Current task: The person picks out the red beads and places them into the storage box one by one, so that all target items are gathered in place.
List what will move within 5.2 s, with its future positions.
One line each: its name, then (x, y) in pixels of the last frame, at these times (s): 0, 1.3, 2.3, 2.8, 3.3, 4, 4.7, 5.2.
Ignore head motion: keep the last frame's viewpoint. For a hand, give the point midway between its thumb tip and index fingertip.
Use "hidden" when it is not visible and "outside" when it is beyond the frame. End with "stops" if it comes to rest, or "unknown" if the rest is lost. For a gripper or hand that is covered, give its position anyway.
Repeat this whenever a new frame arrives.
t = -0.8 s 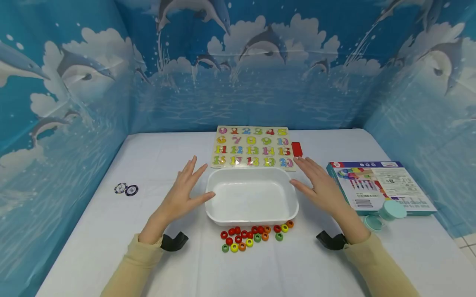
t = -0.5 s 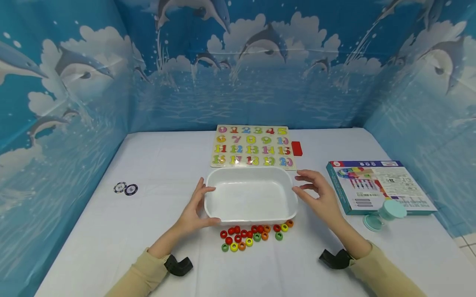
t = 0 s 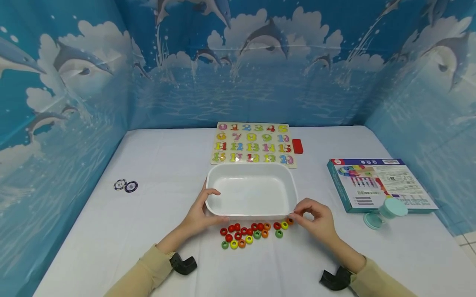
red bead: (277, 225) (277, 225) (277, 218) (230, 170) (223, 184) stops
left hand: (231, 207) (230, 200) (229, 198) (224, 195) stops
right hand: (300, 214) (284, 226) (282, 218) (236, 169) (229, 184) (244, 177) (278, 225) (267, 226)

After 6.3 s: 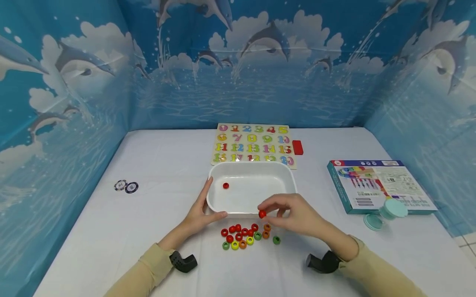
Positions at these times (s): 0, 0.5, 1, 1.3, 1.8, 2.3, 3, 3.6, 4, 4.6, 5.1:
red bead: (263, 214) (233, 164) (231, 183) stops
red bead: (254, 227) (254, 227) (254, 227) (254, 227) (254, 227) (254, 227) (254, 227) (255, 229) (255, 232) (251, 187) (235, 176)
right hand: (268, 215) (238, 165) (236, 181) (235, 183) (241, 172) (268, 201) (262, 230) (262, 230) (261, 233) (257, 190) (241, 175)

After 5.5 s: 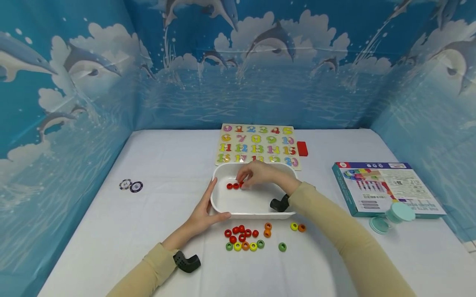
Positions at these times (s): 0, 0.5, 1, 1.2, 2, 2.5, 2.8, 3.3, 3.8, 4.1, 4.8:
red bead: (255, 233) (255, 233) (255, 233) (255, 233) (256, 233) (256, 233) (257, 223) (238, 171) (229, 182) (227, 190) (228, 192)
right hand: (246, 184) (247, 179) (263, 197) (265, 219) (262, 234) (261, 234) (262, 223) (243, 169) (236, 182) (234, 189) (233, 187)

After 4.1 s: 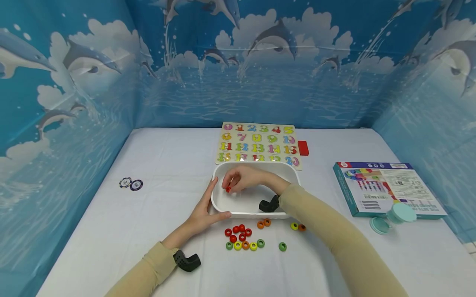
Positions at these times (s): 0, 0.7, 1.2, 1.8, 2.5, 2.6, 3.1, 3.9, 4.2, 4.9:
red bead: (248, 233) (248, 233) (248, 233) (248, 233) (249, 232) (249, 232) (245, 199) (234, 188) (234, 191) (235, 192)
right hand: (234, 189) (233, 187) (254, 190) (254, 235) (254, 233) (254, 234) (251, 201) (239, 186) (240, 190) (247, 187)

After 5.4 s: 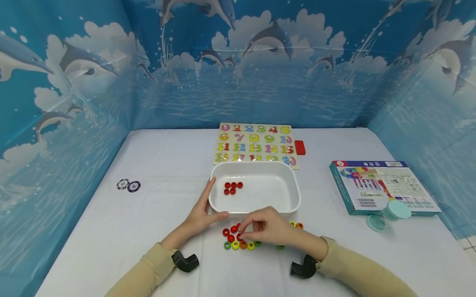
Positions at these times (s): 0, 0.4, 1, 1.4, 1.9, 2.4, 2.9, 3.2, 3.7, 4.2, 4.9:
red bead: (240, 237) (240, 237) (241, 236) (247, 203) (238, 173) (236, 188) stops
right hand: (248, 235) (246, 237) (246, 238) (253, 205) (245, 173) (242, 188) (244, 189) (244, 180) (256, 205) (249, 227) (243, 227)

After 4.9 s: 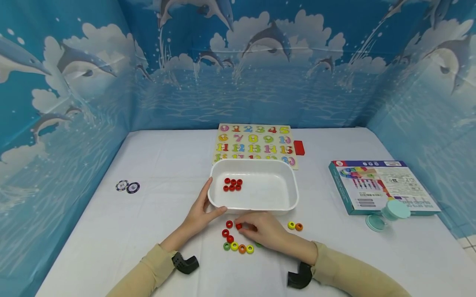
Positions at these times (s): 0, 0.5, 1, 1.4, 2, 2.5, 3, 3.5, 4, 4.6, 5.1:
red bead: (239, 226) (237, 196) (227, 178) (225, 190) (225, 194) stops
red bead: (229, 224) (229, 224) (229, 224) (229, 224) (229, 224) (229, 224) (229, 224) (229, 224) (229, 225) (235, 201) (228, 180)
right hand: (243, 228) (242, 198) (233, 177) (231, 189) (230, 193) (234, 183) (241, 216) (234, 225) (234, 227) (240, 202) (234, 178)

